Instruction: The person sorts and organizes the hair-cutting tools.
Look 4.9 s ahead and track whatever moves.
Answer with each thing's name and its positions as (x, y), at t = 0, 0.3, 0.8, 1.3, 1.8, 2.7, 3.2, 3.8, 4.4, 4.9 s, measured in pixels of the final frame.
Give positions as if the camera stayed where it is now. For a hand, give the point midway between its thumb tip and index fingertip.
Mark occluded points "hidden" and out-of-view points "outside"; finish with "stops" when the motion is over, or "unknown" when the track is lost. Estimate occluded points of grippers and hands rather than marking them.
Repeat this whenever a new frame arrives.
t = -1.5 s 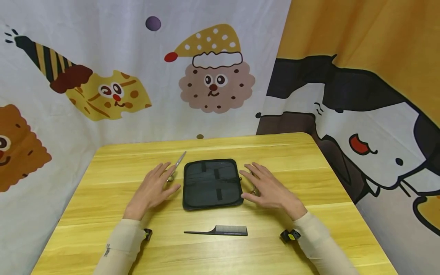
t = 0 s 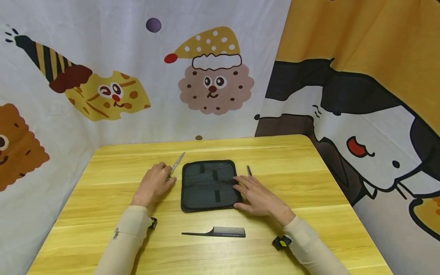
silver hair scissors: (173, 168) (173, 169) (173, 170) (172, 172) (170, 173) (169, 174) (177, 176) (180, 177) (182, 176) (188, 173)
left hand: (174, 176) (172, 176) (169, 176) (167, 180) (164, 182) (165, 181) (170, 184) (172, 186) (174, 184) (184, 177)

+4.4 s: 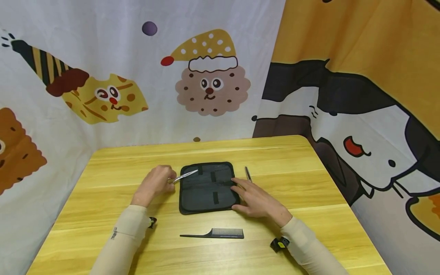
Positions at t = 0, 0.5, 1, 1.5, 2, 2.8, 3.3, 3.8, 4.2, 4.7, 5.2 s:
silver hair scissors: (180, 177) (186, 175) (191, 173) (194, 172) (195, 172) (198, 171) (202, 170) stops
left hand: (172, 185) (181, 179) (186, 176) (190, 175) (192, 175) (195, 174) (199, 173) stops

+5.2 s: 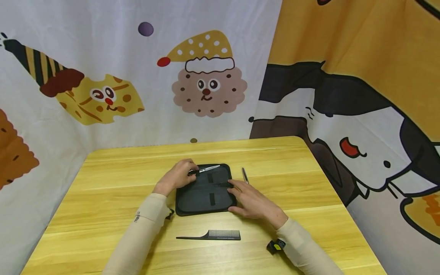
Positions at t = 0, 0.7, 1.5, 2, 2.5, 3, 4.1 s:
left hand: (199, 173) (196, 168) (186, 182) (184, 191) (184, 198) (183, 202) unknown

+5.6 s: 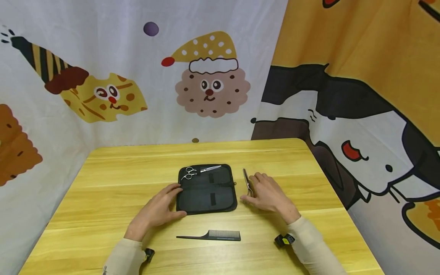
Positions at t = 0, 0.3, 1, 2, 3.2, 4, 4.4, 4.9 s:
silver thinning scissors: (249, 186) (249, 187) (249, 185) (252, 184) (256, 187) (258, 181) (257, 176) (246, 171)
right hand: (247, 191) (246, 193) (250, 194) (256, 192) (263, 194) (263, 187) (260, 180) (250, 174)

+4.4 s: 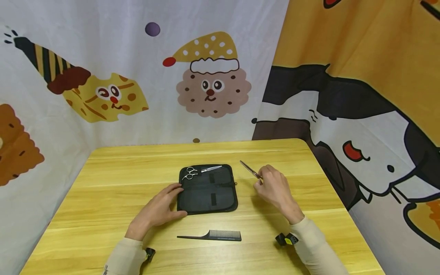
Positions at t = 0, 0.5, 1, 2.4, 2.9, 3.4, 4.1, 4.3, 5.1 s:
silver thinning scissors: (258, 176) (247, 170) (234, 171) (223, 183) (222, 185) (222, 187) (221, 188) (222, 188) (218, 184)
right hand: (261, 180) (251, 174) (241, 177) (231, 187) (230, 189) (230, 191) (229, 192) (229, 191) (221, 180)

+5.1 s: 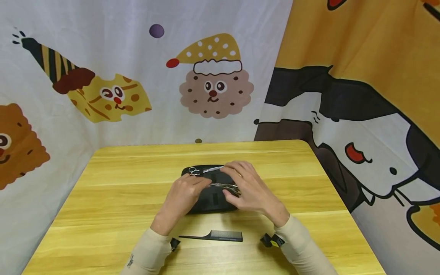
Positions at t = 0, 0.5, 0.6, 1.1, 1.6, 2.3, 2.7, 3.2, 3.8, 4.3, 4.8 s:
silver thinning scissors: (220, 185) (215, 184) (213, 183) (208, 183) (208, 183) (210, 184) (211, 185) (211, 184) (213, 182) (219, 179) (223, 175)
left hand: (210, 185) (208, 187) (208, 187) (204, 187) (204, 186) (205, 188) (205, 189) (207, 187) (208, 176) (202, 175) (196, 182)
right hand: (223, 180) (224, 179) (224, 178) (221, 180) (221, 182) (222, 183) (222, 184) (222, 183) (225, 181) (230, 178) (234, 175)

